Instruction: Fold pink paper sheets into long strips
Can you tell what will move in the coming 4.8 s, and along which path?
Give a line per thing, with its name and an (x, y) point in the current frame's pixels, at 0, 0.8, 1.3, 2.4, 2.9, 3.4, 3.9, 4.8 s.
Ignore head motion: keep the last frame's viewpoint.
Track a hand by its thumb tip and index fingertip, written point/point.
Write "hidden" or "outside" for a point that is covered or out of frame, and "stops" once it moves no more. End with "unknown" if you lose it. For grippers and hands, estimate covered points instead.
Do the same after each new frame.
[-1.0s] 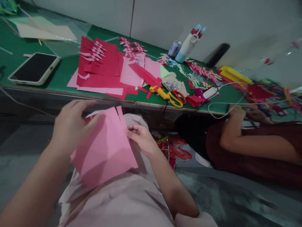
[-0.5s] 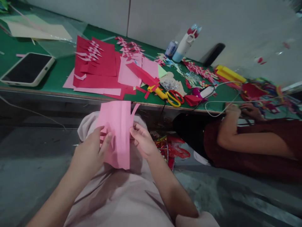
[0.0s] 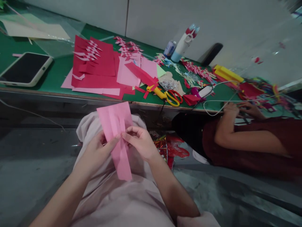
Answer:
pink paper sheet: (118, 139) (117, 143) (116, 145) (113, 142) (112, 141) (111, 139) (111, 138) (114, 137)
narrow pink paper strip: (122, 126) (117, 126) (122, 123) (123, 126) (122, 122) (128, 138) (124, 147) (135, 122)
left hand: (120, 135)/(119, 131) (121, 135)/(118, 133) (121, 134)/(119, 133) (120, 133)/(116, 133) (118, 132)/(114, 131) (116, 130)/(111, 130) (116, 129)/(112, 129) (122, 136)/(118, 135)

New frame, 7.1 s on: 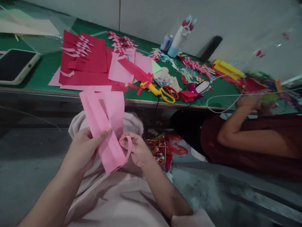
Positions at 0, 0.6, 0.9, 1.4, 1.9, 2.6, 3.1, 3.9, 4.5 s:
pink paper sheet: (107, 129) (104, 128) (103, 127) (102, 127) (102, 125) (104, 121) (101, 120) (96, 116) (89, 107)
narrow pink paper strip: (129, 146) (131, 145) (124, 149) (130, 148) (132, 149) (136, 150) (136, 150) (135, 151) (130, 91)
left hand: (113, 129)/(109, 129) (111, 129)/(107, 128) (109, 128)/(104, 127) (108, 127)/(103, 127) (108, 126)/(103, 125) (111, 124)/(105, 124) (108, 123)/(102, 124) (103, 118)/(98, 118) (82, 95)/(85, 102)

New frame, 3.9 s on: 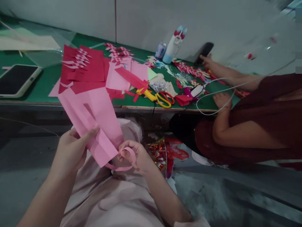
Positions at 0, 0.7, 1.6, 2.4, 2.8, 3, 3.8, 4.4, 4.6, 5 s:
pink paper sheet: (93, 125) (86, 117) (86, 107) (118, 133) (117, 160) (104, 172) (101, 194) (105, 184) (107, 183) (109, 183)
narrow pink paper strip: (132, 158) (128, 101) (126, 66) (122, 66) stops
left hand: (100, 126)/(95, 126) (79, 106)/(83, 111) (81, 100)/(83, 103) (95, 129)/(85, 117) (85, 145)/(86, 147) (76, 149)/(77, 151) (73, 160)/(71, 155) (78, 160)/(77, 157) (77, 161)/(79, 157) (69, 162)/(72, 164)
right hand: (120, 153)/(122, 151) (132, 91)/(131, 91) (131, 68)/(132, 66) (110, 118)/(111, 122) (117, 148)/(112, 144) (133, 155)/(129, 154) (154, 146)/(141, 150) (143, 158)/(139, 154) (144, 156)/(141, 155) (145, 156)/(143, 156)

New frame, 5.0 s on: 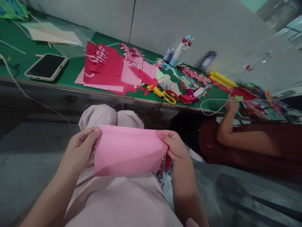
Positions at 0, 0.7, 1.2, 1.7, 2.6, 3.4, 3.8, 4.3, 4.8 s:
pink paper sheet: (129, 150) (130, 151) (130, 151) (130, 153) (130, 149) (132, 114) (133, 69) (117, 50) (117, 81)
left hand: (102, 130)/(100, 135) (102, 134)/(100, 131) (100, 132)/(99, 132) (97, 134)/(100, 131) (102, 133)/(100, 130) (100, 109)/(100, 107) (111, 62)/(108, 66) (104, 64)/(107, 61) (109, 97)/(112, 95)
right hand: (158, 133)/(154, 136) (156, 134)/(152, 134) (158, 134)/(152, 135) (156, 133)/(152, 135) (167, 128)/(160, 137) (159, 104)/(158, 104) (156, 53)/(153, 52) (143, 63)/(140, 65) (132, 93)/(132, 93)

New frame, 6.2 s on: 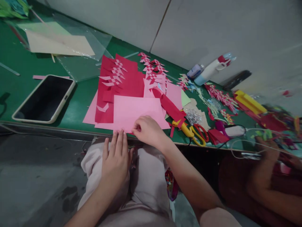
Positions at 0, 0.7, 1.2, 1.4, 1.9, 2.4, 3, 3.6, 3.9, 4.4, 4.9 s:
pink paper sheet: (137, 114) (137, 114) (138, 115) (138, 114) (134, 113) (134, 113) (136, 113) (136, 114) (135, 114) (136, 119) (155, 183)
left hand: (130, 149)/(128, 132) (133, 146)/(134, 129) (139, 146)/(144, 130) (139, 147)/(139, 130) (139, 143)/(138, 129) (144, 145)/(148, 129) (143, 144)/(150, 130) (133, 146)/(129, 128) (117, 141)/(114, 127) (109, 137)/(114, 134) (134, 193)/(121, 162)
right hand: (134, 129)/(135, 131) (150, 130)/(153, 131) (150, 129)/(152, 131) (150, 129)/(152, 131) (148, 129)/(149, 131) (156, 130)/(159, 133) (155, 138)/(150, 129) (166, 143)/(158, 131) (164, 140)/(158, 131) (151, 140)/(151, 136) (199, 175)/(190, 171)

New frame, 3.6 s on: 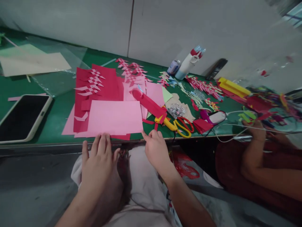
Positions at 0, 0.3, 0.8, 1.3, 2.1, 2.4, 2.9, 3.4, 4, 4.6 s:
pink paper sheet: (116, 118) (115, 118) (115, 123) (108, 179) (126, 170) (125, 142) (123, 142) (124, 139) (122, 136) (122, 136)
left hand: (116, 149)/(109, 133) (98, 148)/(95, 135) (89, 145)/(95, 142) (74, 190)/(74, 165) (102, 161)/(100, 158) (101, 126)/(99, 128) (109, 142)/(112, 132) (109, 144)/(110, 126) (109, 145)/(111, 126) (112, 143)/(111, 124)
right hand: (149, 141)/(142, 131) (148, 139)/(142, 130) (133, 141)/(134, 136) (150, 165)/(147, 163) (139, 146)/(138, 147) (126, 122)/(125, 123) (116, 123)/(115, 124) (117, 126)/(117, 126) stops

